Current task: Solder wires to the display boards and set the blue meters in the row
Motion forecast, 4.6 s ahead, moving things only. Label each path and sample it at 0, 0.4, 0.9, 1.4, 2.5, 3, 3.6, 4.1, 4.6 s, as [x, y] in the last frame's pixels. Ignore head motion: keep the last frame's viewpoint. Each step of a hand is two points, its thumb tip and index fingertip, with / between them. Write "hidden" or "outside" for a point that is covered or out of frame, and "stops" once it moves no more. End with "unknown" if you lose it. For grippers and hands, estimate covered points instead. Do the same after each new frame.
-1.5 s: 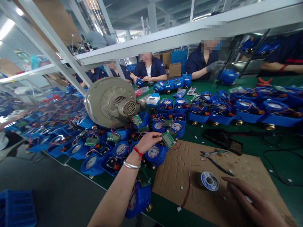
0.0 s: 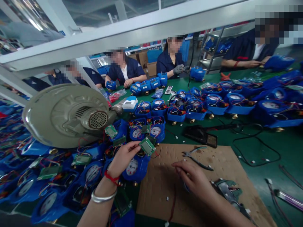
green display circuit board: [148, 147] [146, 144] [144, 143] [143, 145] [140, 138] [136, 137] [134, 137] [135, 137] [136, 137]
thin red wire: [157, 154] [157, 147] [155, 146] stops
left hand: [141, 147]/[144, 141] [140, 145]/[142, 140] [139, 145]/[141, 139] [138, 149]/[142, 142] [135, 143]/[134, 139] [132, 142]/[131, 140] stops
right hand: [180, 169]/[172, 166] [160, 145]/[155, 143] [150, 146]/[149, 145] [151, 146]/[151, 144] [152, 147]/[150, 142] [150, 148]/[148, 146] [150, 147]/[148, 150] stops

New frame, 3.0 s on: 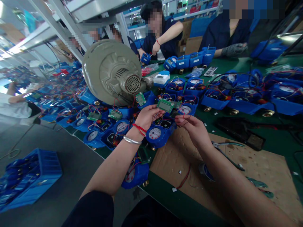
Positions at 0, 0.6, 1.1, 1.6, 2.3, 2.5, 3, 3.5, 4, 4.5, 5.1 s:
right hand: [180, 119]/[177, 118] [181, 118]/[176, 121] [182, 117]/[176, 122] [183, 117]/[177, 121] [189, 114]/[179, 123] [189, 114]/[179, 124] [186, 115]/[179, 124] [186, 115]/[179, 124] [186, 115]/[179, 125] [186, 115]/[179, 124] [185, 115]/[177, 121]

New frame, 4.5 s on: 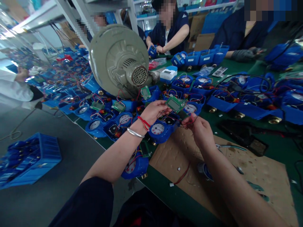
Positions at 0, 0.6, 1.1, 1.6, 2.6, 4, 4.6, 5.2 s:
green display circuit board: [175, 105] [177, 105] [185, 116] [181, 114] [165, 99] [154, 103] [155, 101] [159, 101]
thin red wire: [188, 122] [189, 120] [192, 123] [190, 123] [184, 117] [185, 117] [185, 117] [183, 119]
left hand: [168, 108]/[168, 103] [171, 108]/[170, 104] [179, 123]/[185, 121] [173, 110]/[175, 107] [166, 100]/[169, 97] [149, 95]/[154, 98] [151, 96]/[156, 98] [159, 99]/[163, 97]
right hand: [193, 113]/[184, 122] [192, 113]/[182, 118] [190, 114]/[186, 122] [186, 117]/[183, 121] [189, 116]/[181, 113] [188, 118]/[183, 109] [188, 118]/[182, 110] [183, 123]/[179, 124]

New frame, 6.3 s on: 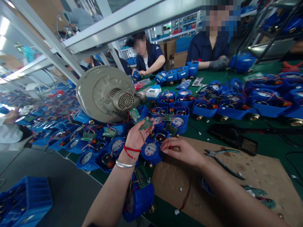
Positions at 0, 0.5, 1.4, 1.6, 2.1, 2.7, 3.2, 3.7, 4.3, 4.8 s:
green display circuit board: [146, 124] [146, 124] [149, 125] [149, 125] [149, 125] [149, 126] [149, 125] [158, 128] [167, 133] [166, 133]
thin red wire: [168, 144] [168, 146] [169, 147] [169, 147] [169, 147] [170, 147] [170, 147] [171, 138] [175, 136] [176, 135]
left hand: [146, 121]/[149, 119] [146, 122]/[150, 119] [148, 122]/[152, 118] [148, 123]/[153, 118] [149, 123]/[154, 120] [149, 123]/[155, 120] [149, 123]/[155, 120] [161, 134]/[163, 119] [169, 145]/[169, 122] [164, 135]/[165, 123]
right hand: [163, 152]/[162, 154] [163, 152]/[161, 154] [163, 152]/[162, 154] [163, 151]/[162, 154] [163, 151]/[162, 154] [163, 151]/[162, 154] [163, 150]/[162, 153] [168, 139]/[165, 140] [171, 137]/[169, 139] [173, 135]/[172, 141]

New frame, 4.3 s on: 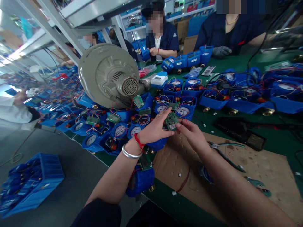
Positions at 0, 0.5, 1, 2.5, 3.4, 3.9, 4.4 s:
left hand: [173, 132]/[175, 109] [168, 122]/[170, 111] [164, 115]/[168, 110] [164, 124]/[169, 109] [168, 120]/[169, 110] [156, 119]/[161, 105] [160, 115]/[163, 108]

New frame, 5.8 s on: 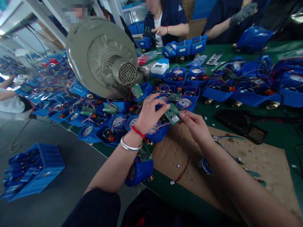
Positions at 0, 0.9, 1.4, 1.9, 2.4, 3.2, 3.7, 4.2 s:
green display circuit board: [172, 114] [172, 114] [172, 114] [173, 111] [149, 99] [149, 99] [151, 101] [150, 102]
thin red wire: [184, 114] [184, 114] [185, 114] [185, 113] [177, 109] [178, 114] stops
left hand: [168, 106]/[167, 106] [152, 96]/[157, 103] [165, 105]/[163, 100] [177, 115]/[177, 100] [144, 92]/[155, 91] [144, 95]/[153, 94] [148, 96]/[152, 95] [148, 97]/[152, 95]
right hand: [181, 114]/[179, 123] [180, 115]/[179, 123] [180, 115]/[178, 122] [182, 113]/[179, 121] [179, 115]/[175, 106] [177, 115]/[171, 110] [177, 115]/[175, 116] [177, 114]/[175, 115]

